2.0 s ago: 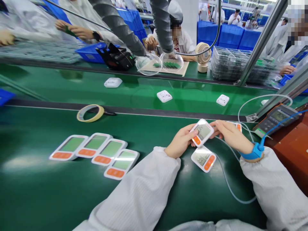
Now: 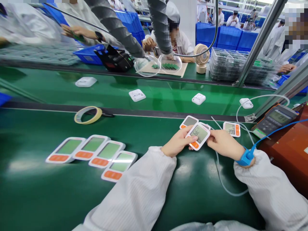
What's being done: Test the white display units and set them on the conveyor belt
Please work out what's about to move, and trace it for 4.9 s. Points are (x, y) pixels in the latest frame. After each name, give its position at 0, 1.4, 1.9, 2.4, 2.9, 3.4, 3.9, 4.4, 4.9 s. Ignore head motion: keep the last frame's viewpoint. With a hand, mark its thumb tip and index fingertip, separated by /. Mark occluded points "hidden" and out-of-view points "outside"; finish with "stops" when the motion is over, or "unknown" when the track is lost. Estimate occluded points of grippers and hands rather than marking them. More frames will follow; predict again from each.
white display unit with orange buttons: (205, 126) (205, 126) (205, 126) (205, 126) (172, 121) (181, 101) (166, 95) (145, 92) (145, 92)
white display unit with orange buttons: (198, 135) (202, 131) (202, 131) (202, 131) (186, 124) (197, 99) (177, 95) (156, 94) (156, 94)
white display unit with orange buttons: (189, 123) (189, 123) (189, 123) (189, 123) (158, 117) (167, 120) (164, 120) (169, 115) (186, 106)
white display unit with orange buttons: (231, 129) (219, 140) (212, 142) (163, 111) (158, 114) (153, 117) (152, 117) (158, 115) (198, 90)
translucent air tube: (223, 185) (207, 197) stops
left hand: (200, 136)/(203, 131) (219, 155)/(220, 142) (214, 150)/(212, 143) (165, 116)/(156, 106) (168, 118)/(162, 112) (173, 119)/(165, 112) (171, 118)/(166, 111) (161, 112)/(163, 111) (175, 118)/(178, 116)
right hand: (209, 141)/(207, 145) (214, 133)/(229, 138) (221, 137)/(223, 143) (212, 140)/(210, 129) (189, 131)/(191, 118) (190, 105)/(189, 99) (179, 103)/(180, 98) (172, 120)/(171, 110) (206, 94)/(208, 89)

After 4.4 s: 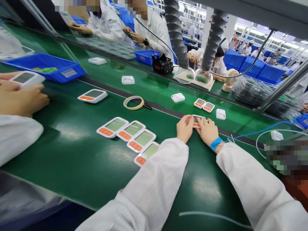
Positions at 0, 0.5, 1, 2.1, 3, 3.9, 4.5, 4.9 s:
white display unit with orange buttons: (206, 123) (223, 120) (243, 117) stops
white display unit with orange buttons: (196, 121) (228, 108) (234, 113) stops
white display unit with orange buttons: (148, 155) (148, 155) (148, 155) (164, 148) (228, 162) (230, 165) stops
translucent air tube: hidden hidden (241, 154) (239, 159) (246, 170) (245, 170) stops
left hand: (193, 118)/(194, 117) (202, 126)/(204, 125) (205, 130)/(206, 130) (177, 151)/(173, 139) (230, 156)/(230, 151) (233, 158)/(233, 154) stops
right hand: (198, 127)/(198, 118) (230, 113)/(232, 108) (232, 140)/(233, 131) (250, 165)/(239, 154) (239, 164)/(235, 164) (239, 166)/(237, 171) stops

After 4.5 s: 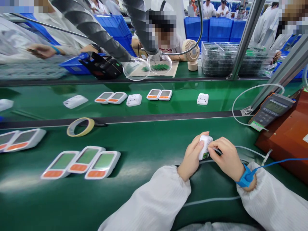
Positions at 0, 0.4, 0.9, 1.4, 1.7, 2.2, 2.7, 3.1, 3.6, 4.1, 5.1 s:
white display unit with orange buttons: (205, 147) (205, 147) (204, 147) (200, 141) (209, 141) (208, 141) (209, 141) (208, 141) (208, 141) (208, 141) (218, 130)
translucent air tube: (217, 148) (216, 148) (215, 149) (228, 141) (233, 139) (237, 140) (237, 140) (238, 140) (238, 140) (238, 140) (252, 153)
left hand: (204, 140)/(208, 134) (203, 141)/(208, 134) (202, 143)/(208, 134) (204, 139)/(195, 126) (211, 147)/(203, 128) (211, 149)/(204, 129) stops
right hand: (210, 147)/(209, 152) (210, 147)/(210, 152) (210, 147)/(208, 151) (205, 153)/(208, 133) (214, 143)/(214, 128) (213, 143)/(212, 129) (213, 142)/(211, 129) (213, 142)/(211, 129) (213, 142)/(211, 130) (213, 142)/(211, 130) (222, 133)/(223, 124)

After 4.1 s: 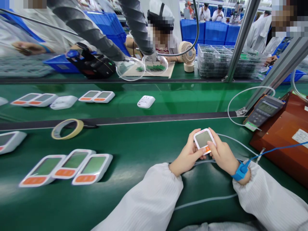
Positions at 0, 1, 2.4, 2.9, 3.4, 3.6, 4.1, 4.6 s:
white display unit with orange buttons: (205, 141) (214, 131) (219, 121) stops
white display unit with orange buttons: (92, 169) (92, 169) (92, 169) (92, 169) (99, 166) (118, 165) (174, 145) (198, 151)
translucent air tube: (233, 139) (246, 151) (233, 147) stops
translucent air tube: hidden hidden hidden (208, 168) (238, 160) (199, 152) (200, 144) (213, 147)
left hand: (208, 148)/(201, 131) (208, 149)/(202, 130) (200, 185)/(206, 184) (152, 177)/(155, 166) (120, 168)/(105, 158) (132, 168)/(126, 156) (166, 130)/(176, 126) (192, 137)/(199, 134)
right hand: (209, 142)/(207, 131) (218, 133)/(219, 125) (200, 168)/(199, 166) (205, 171)/(206, 173) (204, 170)/(206, 171) (207, 154)/(208, 157) (206, 144)/(204, 145) (207, 145)/(203, 145)

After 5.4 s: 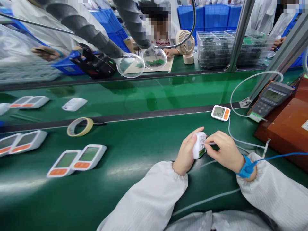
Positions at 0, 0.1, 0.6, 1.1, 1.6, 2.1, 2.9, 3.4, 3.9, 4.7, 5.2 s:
white display unit with orange buttons: (199, 145) (199, 145) (200, 146) (200, 146) (199, 147) (199, 147) (199, 147) (197, 141) (203, 138) stops
translucent air tube: (213, 144) (213, 144) (213, 145) (212, 146) (212, 146) (212, 146) (212, 148) (219, 133) (240, 148) stops
left hand: (196, 133)/(203, 128) (196, 133)/(203, 129) (198, 134)/(204, 130) (199, 134)/(205, 129) (199, 135)/(205, 130) (199, 135)/(204, 130) (200, 137)/(204, 131) (201, 136)/(193, 124) (210, 146)/(199, 125) stops
right hand: (207, 143)/(206, 147) (207, 143)/(206, 147) (204, 145)/(204, 149) (204, 145)/(204, 150) (203, 146)/(203, 150) (205, 146)/(205, 149) (206, 147)/(204, 151) (201, 151)/(200, 133) (212, 138)/(208, 124) stops

